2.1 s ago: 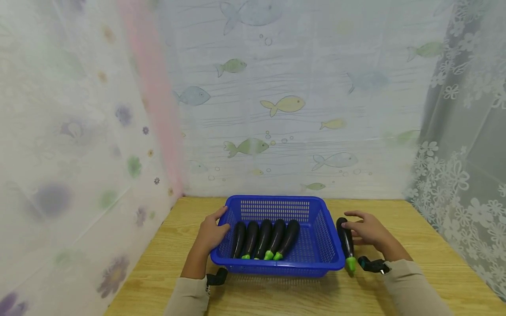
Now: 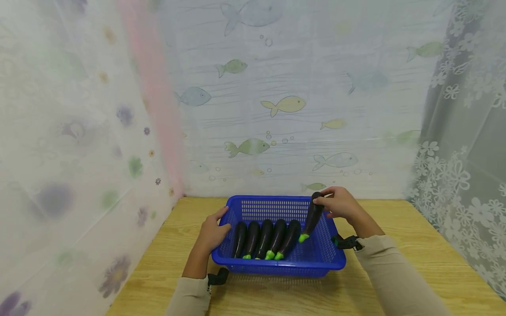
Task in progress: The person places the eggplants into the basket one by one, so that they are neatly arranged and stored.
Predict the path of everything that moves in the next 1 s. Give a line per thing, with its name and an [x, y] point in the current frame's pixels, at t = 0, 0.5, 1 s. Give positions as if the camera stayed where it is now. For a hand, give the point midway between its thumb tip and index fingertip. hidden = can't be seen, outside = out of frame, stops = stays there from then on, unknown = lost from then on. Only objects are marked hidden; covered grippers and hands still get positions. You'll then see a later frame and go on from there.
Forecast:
dark purple eggplant with green stem: [312, 217] [304, 224] hidden
right hand: [314, 197] [308, 206] unknown

